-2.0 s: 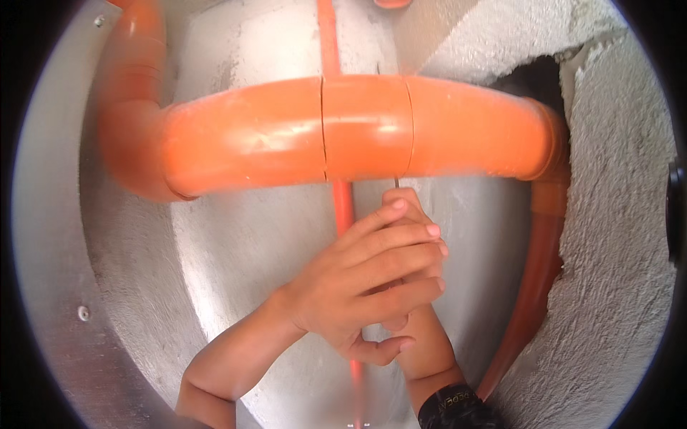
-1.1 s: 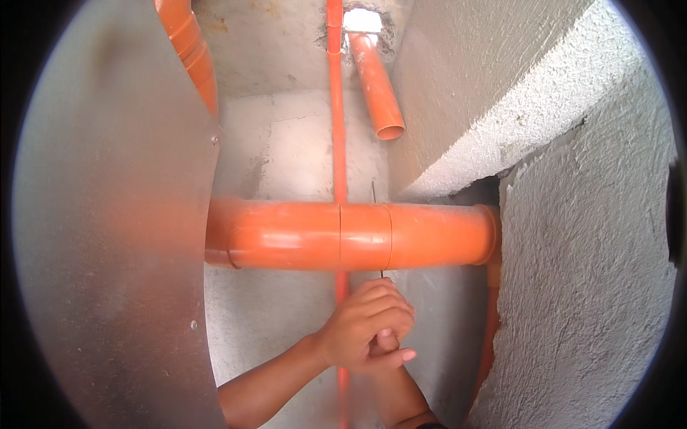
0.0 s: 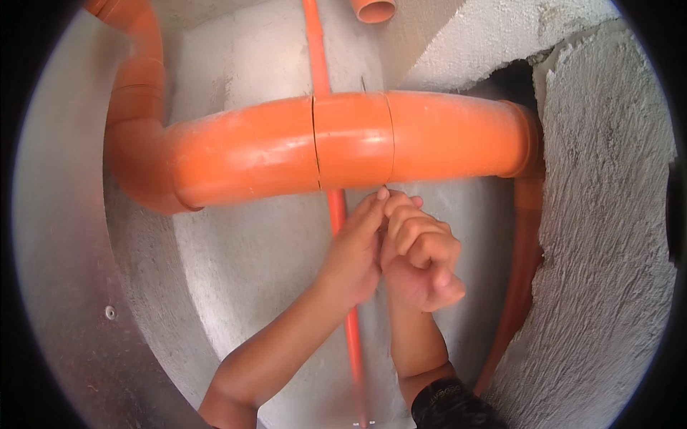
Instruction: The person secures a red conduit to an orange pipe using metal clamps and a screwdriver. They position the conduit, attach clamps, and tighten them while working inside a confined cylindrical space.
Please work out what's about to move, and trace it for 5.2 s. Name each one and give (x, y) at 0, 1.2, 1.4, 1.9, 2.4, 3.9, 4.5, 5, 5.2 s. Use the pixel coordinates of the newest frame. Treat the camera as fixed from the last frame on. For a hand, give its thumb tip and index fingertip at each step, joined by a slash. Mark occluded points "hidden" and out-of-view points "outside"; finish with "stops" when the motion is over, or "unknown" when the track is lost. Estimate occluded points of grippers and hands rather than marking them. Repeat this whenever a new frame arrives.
left hand: (377, 189)/(407, 196) (375, 239)/(384, 225) (443, 335)/(446, 272) (417, 299)/(428, 276) (414, 286)/(427, 262) (380, 188)/(412, 198) (392, 191)/(416, 197) (385, 233)/(365, 213) (397, 200)/(401, 155)
right hand: (440, 279)/(424, 263) (386, 301)/(398, 275) (375, 306)/(376, 275) (382, 298)/(372, 262) (397, 288)/(372, 246) (381, 209)/(380, 208) (387, 210)/(387, 211) (378, 210)/(381, 218) (383, 204)/(385, 210)

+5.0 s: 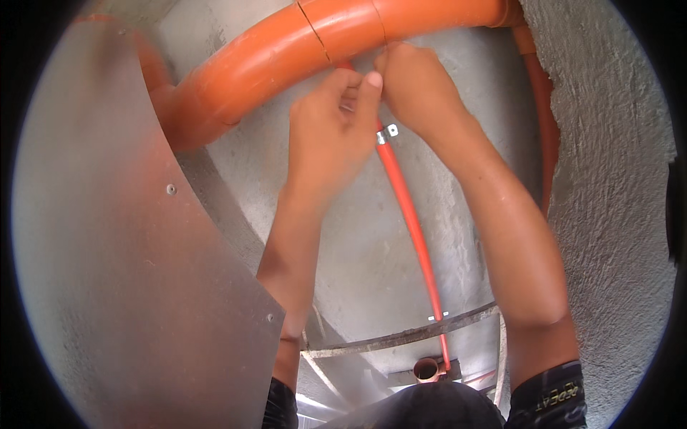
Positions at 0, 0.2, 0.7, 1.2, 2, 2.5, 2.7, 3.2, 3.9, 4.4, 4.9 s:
thin metal hacksaw blade: (385, 46) hidden hidden hidden hidden hidden hidden hidden hidden (397, 73) (397, 73)
left hand: (384, 85)/(364, 77) (380, 51)/(358, 10) (366, 48)/outside (365, 52)/outside (357, 39)/(411, 37) (377, 34)/(414, 38) (372, 34)/(411, 42) (377, 40)/(399, 42) (341, 51)/(419, 61) (427, 179)/(440, 146) (428, 191)/(434, 167)
right hand: (385, 78)/(392, 86) (386, 71)/(393, 78) (388, 57)/(393, 68) (393, 70)/(394, 79) (370, 70)/(375, 71) (375, 73)/(379, 78) (379, 65)/(379, 68) (384, 82)/(383, 78) (395, 38)/(400, 75) (523, 163)/(452, 155) (511, 163)/(437, 167)

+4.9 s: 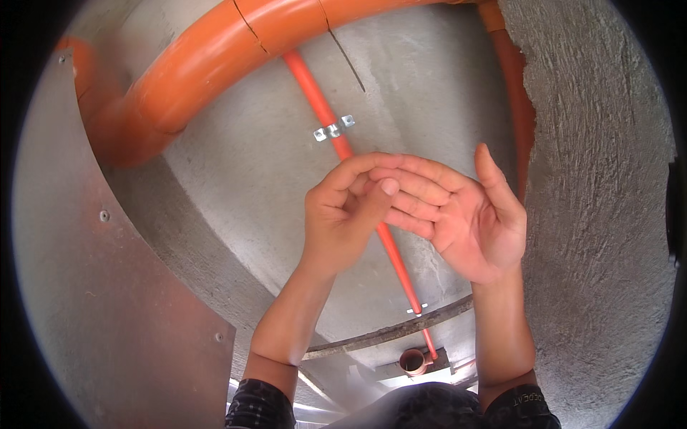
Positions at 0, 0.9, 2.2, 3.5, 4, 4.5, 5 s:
thin metal hacksaw blade: (346, 59) (343, 40) (337, 26) (330, 19) (337, 48) hidden hidden
left hand: (388, 186)/(393, 158) (300, 61)/(292, 54) (280, 70)/(266, 64) (312, 17)/(368, 14) (335, 60)/(363, 54) (342, 39)/(363, 36) (343, 42)/(360, 39)
right hand: (483, 149)/(397, 158) (359, 64)/(367, 69) (349, 38)/(360, 49) (333, 36)/(340, 46) (334, 71)/(336, 74) outside/(336, 11) outside

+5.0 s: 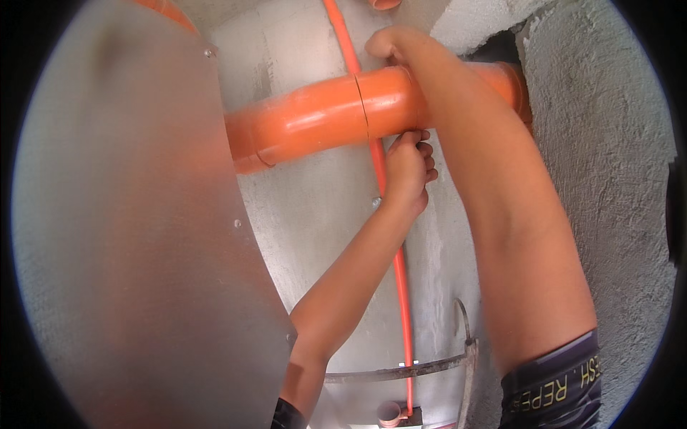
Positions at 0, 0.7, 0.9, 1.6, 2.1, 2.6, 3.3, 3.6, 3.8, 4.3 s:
left hand: (417, 135)/(429, 136) (420, 131)/(427, 140) (420, 132)/(423, 145) (414, 132)/(424, 143) (441, 168)/(431, 160) (437, 150)/(429, 153) (420, 126)/(425, 132) (417, 132)/(422, 137) (419, 123)/(428, 127) (412, 137)/(419, 142)
right hand: (374, 52)/(379, 58) (369, 54)/(380, 59) (366, 54)/(379, 60) (474, 18)/(456, 57) (372, 63)/(377, 102) (366, 67)/(375, 95) (433, 145)/(431, 176) (438, 159)/(435, 187) (434, 169)/(433, 197) (440, 139)/(424, 154)

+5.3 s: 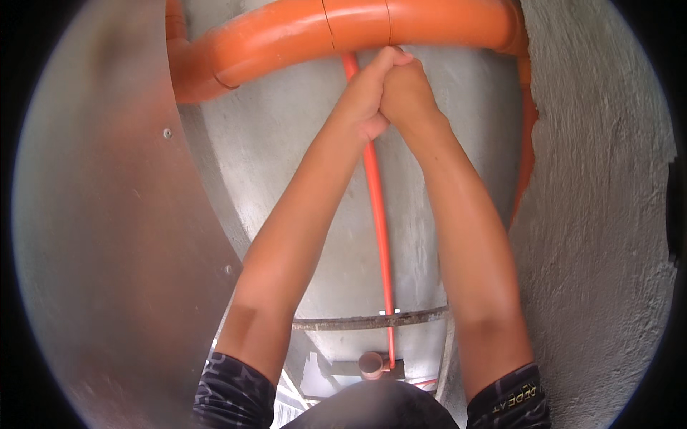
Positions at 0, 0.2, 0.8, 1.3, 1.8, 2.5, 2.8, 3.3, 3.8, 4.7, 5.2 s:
thin metal hacksaw blade: (391, 45) (390, 39) (393, 56) (387, 35) (386, 37) (387, 33) (391, 31) (388, 32) (380, 33) (376, 33) (392, 36)
left hand: (408, 47)/(411, 56) (410, 46)/(416, 55) (393, 78)/(364, 22) (350, 51)/outside (350, 37)/outside (435, 24)/(388, 17) (397, 42)/(407, 14) (440, 53)/(398, 4) (436, 24)/(387, 4) (378, 14)/outside (368, 30)/outside
right hand: (381, 62)/(374, 70) (381, 62)/(373, 72) (382, 91)/(389, 72) (395, 71)/(383, 73) (451, 61)/(417, 89) (412, 62)/(394, 97) (407, 57)/(393, 92) (404, 54)/(395, 87) (406, 51)/(395, 93) (458, 44)/(434, 77) (458, 54)/(434, 89)

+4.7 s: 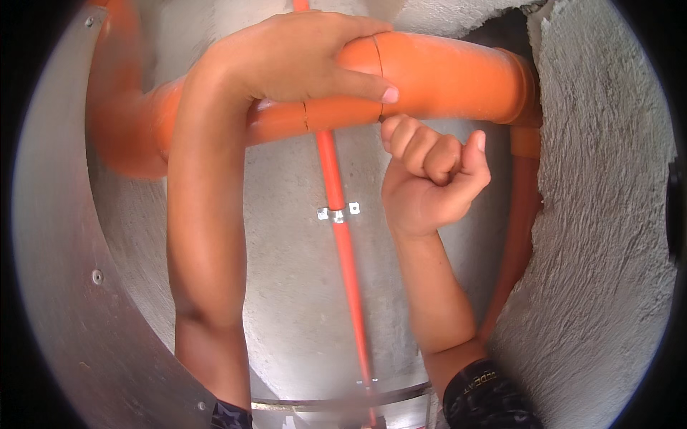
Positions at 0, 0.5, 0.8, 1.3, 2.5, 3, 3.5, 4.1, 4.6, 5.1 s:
thin metal hacksaw blade: (381, 119) (401, 126) (400, 132) (395, 132) (403, 138) (393, 132) (410, 136) (413, 140) (393, 138) (378, 149)
left hand: (384, 91)/(380, 40) (369, 110)/(373, 51) (373, 105)/(375, 66) (362, 116)/(367, 62) (366, 119)/(380, 38) (366, 132)/(385, 37) (368, 133)/(385, 41) (376, 133)/(388, 40) (369, 128)/(402, 40) (361, 362)/(358, 365)
right hand: (482, 141)/(447, 179) (482, 157)/(446, 194) (481, 177)/(438, 205) (501, 144)/(464, 186) (505, 146)/(471, 185) (475, 263)/(417, 214) (537, 177)/(480, 192) (540, 155)/(484, 183) (463, 227)/(417, 221) (411, 344)/(409, 338)

